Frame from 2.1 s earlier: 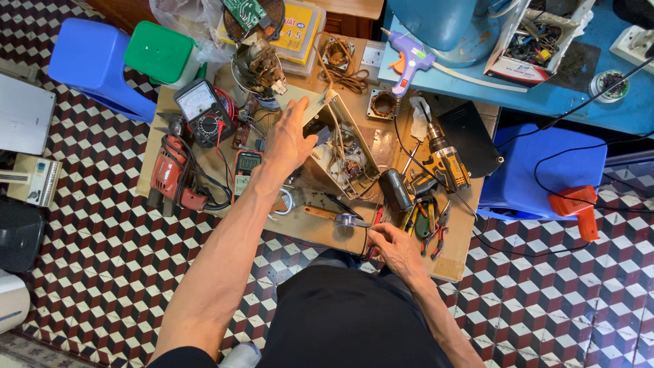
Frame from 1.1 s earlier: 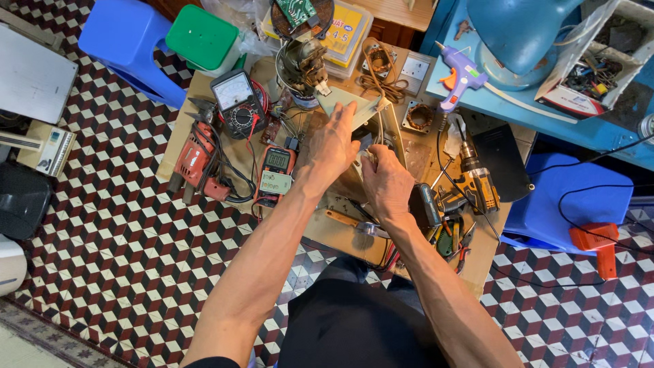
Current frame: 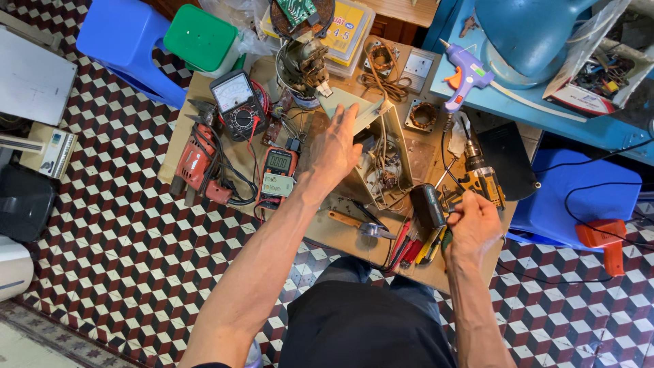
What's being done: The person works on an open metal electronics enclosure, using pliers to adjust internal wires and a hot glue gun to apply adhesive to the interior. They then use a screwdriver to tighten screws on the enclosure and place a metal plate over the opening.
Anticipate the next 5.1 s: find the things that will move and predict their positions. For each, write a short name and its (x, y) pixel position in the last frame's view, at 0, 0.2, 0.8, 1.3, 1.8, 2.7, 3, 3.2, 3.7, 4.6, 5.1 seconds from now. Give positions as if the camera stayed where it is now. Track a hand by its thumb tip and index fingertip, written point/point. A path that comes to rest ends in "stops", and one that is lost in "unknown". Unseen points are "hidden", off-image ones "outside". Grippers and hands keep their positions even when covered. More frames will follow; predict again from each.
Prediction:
right hand: (468, 191)/(466, 193) (465, 217)/(460, 220) (388, 227)/(389, 231) (393, 215)/(418, 187) (397, 219)/(420, 192) (392, 223)/(412, 197) (378, 221)/(392, 195) (368, 220)/(383, 194) (372, 223)/(386, 198) (381, 229)/(396, 207) (381, 227)/(395, 207)

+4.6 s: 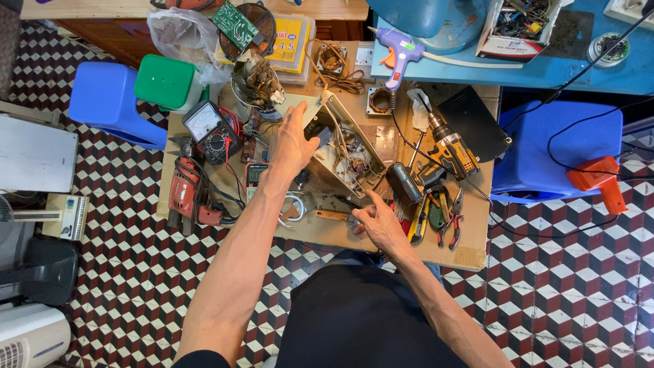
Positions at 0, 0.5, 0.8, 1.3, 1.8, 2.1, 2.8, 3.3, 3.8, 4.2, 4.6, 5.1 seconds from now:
right hand: (356, 212)/(369, 190) (355, 210)/(369, 190) (353, 209)/(368, 188) (333, 187)/(334, 163) (326, 187)/(325, 159) (324, 182)/(324, 168) (323, 169)/(319, 152) (323, 172)/(317, 159) (330, 180)/(324, 148) (330, 176)/(325, 153) (379, 191)/(389, 176) (412, 161)/(406, 154)

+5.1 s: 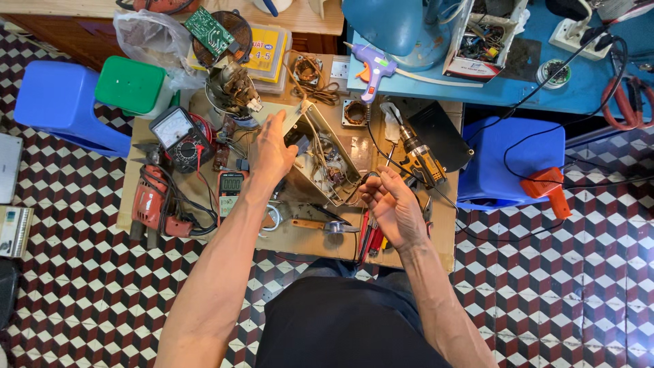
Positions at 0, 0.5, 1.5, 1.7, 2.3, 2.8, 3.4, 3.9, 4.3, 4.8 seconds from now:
left hand: (295, 147)/(281, 109) (290, 146)/(277, 109) (293, 146)/(273, 117) (293, 145)/(272, 116) (293, 143)/(272, 116) (300, 141)/(281, 112) (301, 143)/(283, 116) (297, 145)/(278, 118) (301, 142)/(283, 112) (298, 148)/(278, 123)
right hand: (387, 176)/(381, 169) (375, 191)/(374, 178) (361, 216)/(357, 210) (368, 215)/(361, 209) (396, 210)/(390, 216) (438, 145)/(449, 135) (427, 147)/(456, 125) (439, 132)/(440, 135) (442, 103)/(447, 97) (453, 112)/(458, 112)

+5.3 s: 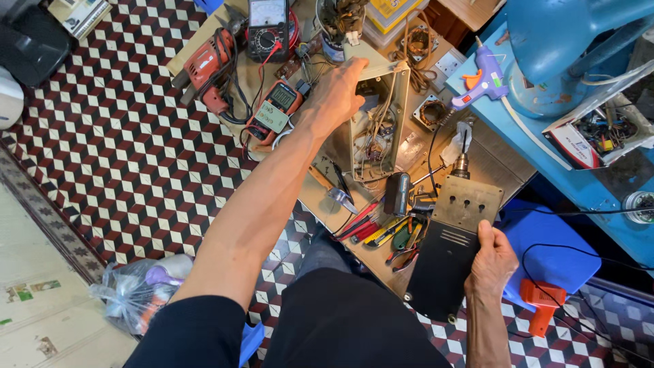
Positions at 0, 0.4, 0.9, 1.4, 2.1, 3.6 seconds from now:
beige open electronics enclosure with wiring: (372, 120) (372, 126) (371, 123) (371, 121) (371, 108) (396, 63)
black metal cover plate with keyhole slots: (453, 248) (434, 230) (431, 237) (432, 237) (420, 236) (399, 168)
left hand: (360, 99)/(363, 63) (360, 103)/(364, 67) (359, 102)/(361, 64) (358, 101)/(359, 63) (358, 76)/(364, 39) (384, 22)/outside
right hand: (485, 225)/(477, 227) (470, 206)/(462, 207) (470, 214)/(460, 213) (468, 214)/(460, 213) (453, 212)/(444, 210) (438, 165)/(431, 151)

